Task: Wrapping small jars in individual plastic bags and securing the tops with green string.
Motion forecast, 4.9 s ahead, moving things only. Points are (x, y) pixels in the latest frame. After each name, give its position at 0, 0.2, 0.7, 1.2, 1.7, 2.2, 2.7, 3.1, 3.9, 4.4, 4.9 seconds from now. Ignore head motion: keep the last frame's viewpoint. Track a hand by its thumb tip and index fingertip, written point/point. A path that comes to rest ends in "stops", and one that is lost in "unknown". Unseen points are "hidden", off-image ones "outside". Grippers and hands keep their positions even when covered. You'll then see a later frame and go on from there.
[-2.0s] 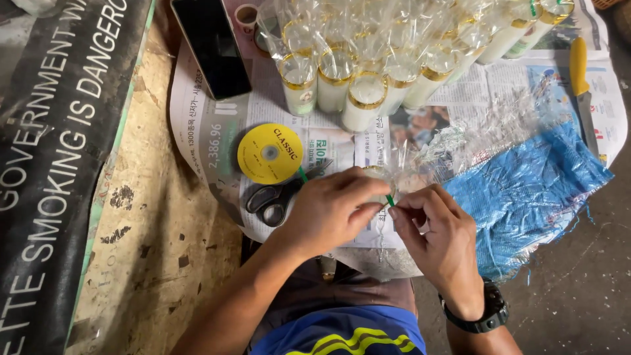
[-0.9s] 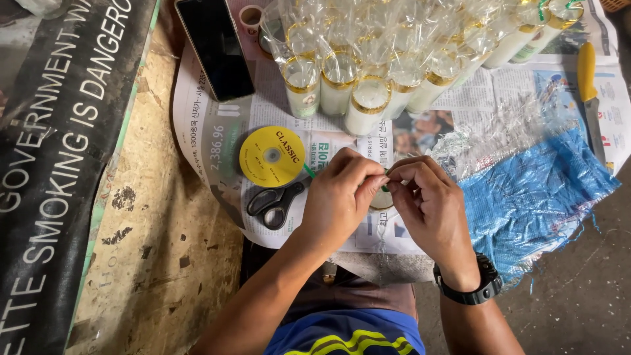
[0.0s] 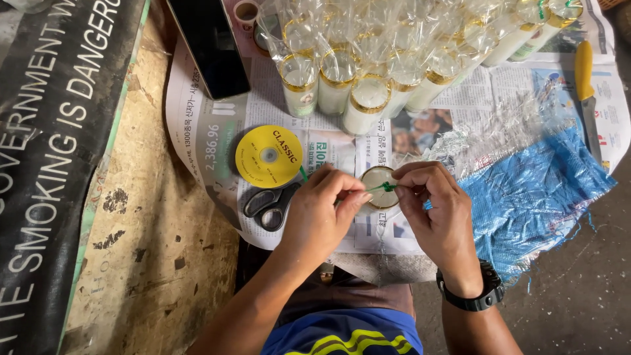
black-handled scissors: (272, 203) (272, 203) (272, 203) (272, 203) (272, 203) (282, 214) (318, 285) (367, 272) (375, 243) (303, 189) (344, 175)
green ribbon: (380, 187) (374, 199) (382, 202) (392, 197) (384, 210) (351, 212) (357, 212) (357, 205) (360, 224) stops
left hand: (365, 190)/(359, 189) (358, 208)/(353, 210) (368, 210)/(360, 215) (381, 219)/(371, 228) (365, 216)/(359, 226) (254, 226)/(269, 203) (308, 318)/(328, 292) (363, 323)/(367, 280) (375, 288)/(376, 243) (272, 221)/(292, 172) (307, 194)/(339, 156)
right hand: (397, 186)/(400, 189) (409, 179)/(409, 182) (399, 195)/(408, 203) (396, 168)/(407, 189) (386, 170)/(394, 180) (376, 211)/(408, 171) (400, 207)/(400, 201) (416, 200)/(410, 202) (422, 188)/(415, 171) (382, 173)/(372, 173) (393, 165)/(394, 168)

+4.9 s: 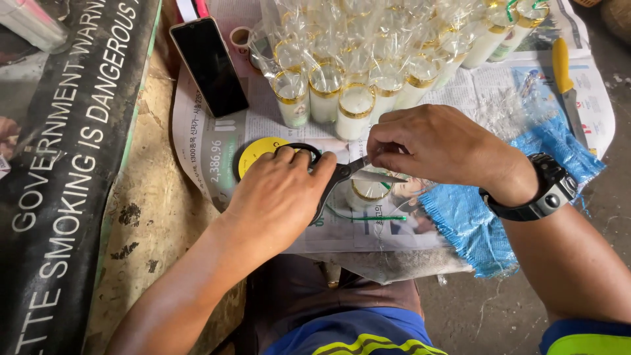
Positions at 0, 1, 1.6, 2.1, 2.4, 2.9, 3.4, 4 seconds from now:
white gold-rimmed jar in clear bag: (370, 187) (374, 183) (374, 183) (537, 110) (558, 42) (525, 61) stops
black-handled scissors: (337, 174) (234, 162) (238, 137) (236, 146) stops
left hand: (302, 190)/(329, 153) (222, 182)/(224, 157) (273, 162)/(265, 153) (322, 209)/(319, 201) (322, 214)/(321, 208) (326, 212)/(325, 206) (427, 183)/(417, 187) (433, 171)/(425, 174)
right hand: (376, 157)/(378, 160) (589, 255)/(588, 253) (396, 230)/(423, 183) (516, 125)/(568, 103) (539, 47)/(595, 28) (526, 113)/(549, 88) (448, 206)/(466, 174) (455, 206)/(471, 202)

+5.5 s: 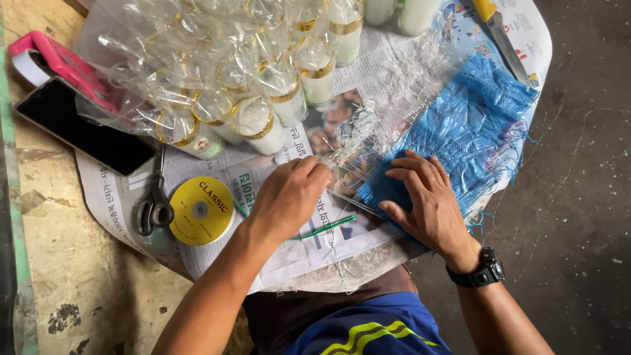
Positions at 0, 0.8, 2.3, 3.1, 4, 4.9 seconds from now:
white gold-rimmed jar in clear bag: (257, 124) (257, 124) (257, 124) (292, 196) (296, 202) (301, 201)
thin clear plastic strand: (345, 199) (242, 205) (98, 185) (222, 194) hidden hidden
left hand: (320, 181)/(319, 184) (212, 192)/(223, 177) (120, 204)/(163, 207) (226, 197)/(227, 199) (252, 215)/(246, 211) (252, 210)/(252, 211)
right hand: (378, 204)/(388, 175) (335, 200)/(333, 177) (229, 139)/(233, 92) (254, 176)/(251, 168) (257, 218)/(263, 211) (265, 217)/(271, 214)

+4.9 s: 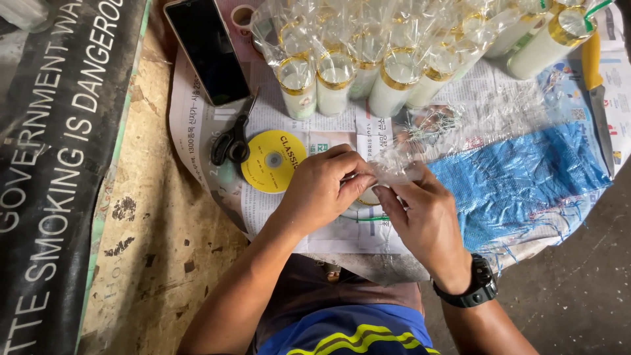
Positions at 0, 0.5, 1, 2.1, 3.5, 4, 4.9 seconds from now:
white gold-rimmed jar in clear bag: (370, 189) (366, 191) (366, 191) (366, 187) (370, 181) (343, 203) (388, 194)
thin clear plastic strand: hidden hidden hidden (352, 166) (355, 174) (364, 182) (387, 203)
left hand: (370, 173)/(369, 174) (367, 172)/(365, 168) (365, 172)/(367, 175) (349, 160)/(342, 171) (349, 171)/(346, 177) (391, 214)/(397, 229) (398, 202)/(381, 199)
right hand: (378, 184)/(383, 184) (377, 180)/(374, 176) (376, 176)/(383, 189) (392, 177)/(375, 177) (392, 163)/(382, 167) (423, 189)/(398, 197) (397, 172)/(391, 204)

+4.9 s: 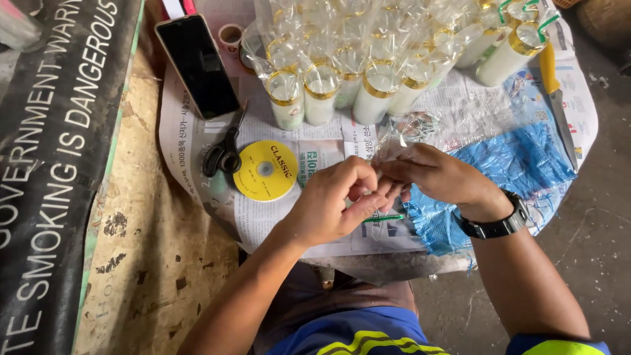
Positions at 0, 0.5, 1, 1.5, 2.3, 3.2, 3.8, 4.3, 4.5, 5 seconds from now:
white gold-rimmed jar in clear bag: (375, 189) (379, 184) (374, 187) (361, 184) (363, 192) (364, 193) (365, 188) (365, 187) (364, 183) (351, 183)
thin clear plastic strand: (375, 195) (375, 194) (376, 193) (366, 190) hidden (378, 204) (372, 172) (371, 174) (373, 179) (355, 181)
left hand: (384, 194)/(369, 192) (393, 186)/(388, 190) (370, 191)/(363, 190) (377, 221)/(368, 220) (359, 160)/(364, 170) (366, 164)/(370, 176) (369, 163)/(365, 166) (364, 166)/(366, 173) (358, 173)/(356, 174) (335, 156)/(325, 154)
right hand: (381, 169)/(378, 199) (378, 164)/(378, 192) (371, 169)/(368, 189) (377, 174)/(391, 178) (365, 177)/(372, 183) (377, 160)/(374, 169) (385, 167)/(381, 168) (363, 180)/(375, 172) (384, 179)/(383, 187) (400, 222)/(389, 229)

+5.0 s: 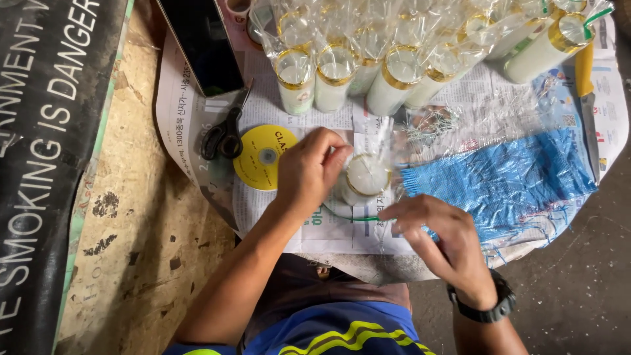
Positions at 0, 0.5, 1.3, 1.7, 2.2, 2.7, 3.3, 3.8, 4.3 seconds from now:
white gold-rimmed jar in clear bag: (364, 178) (369, 186) (377, 189) (381, 190) (382, 190) (380, 192) (384, 190) (375, 186) (375, 186)
thin clear plastic strand: (370, 178) (371, 178) (385, 169) (394, 163) (390, 174) (392, 175) (396, 176) (390, 180) hidden
left hand: (349, 148)/(339, 145) (353, 169)/(358, 163) (391, 191)/(399, 190) (394, 153)/(389, 158) (384, 165)/(382, 177) (388, 166)/(390, 185) (392, 162)/(395, 176) (361, 146)/(357, 141) (279, 119)/(267, 101)
right hand: (417, 231)/(403, 235) (399, 202)/(385, 191) (388, 168)/(400, 189) (394, 173)/(394, 184) (402, 172)/(400, 168) (393, 179)/(394, 175) (390, 183)/(395, 176) (431, 216)/(424, 224) (420, 214)/(422, 210)

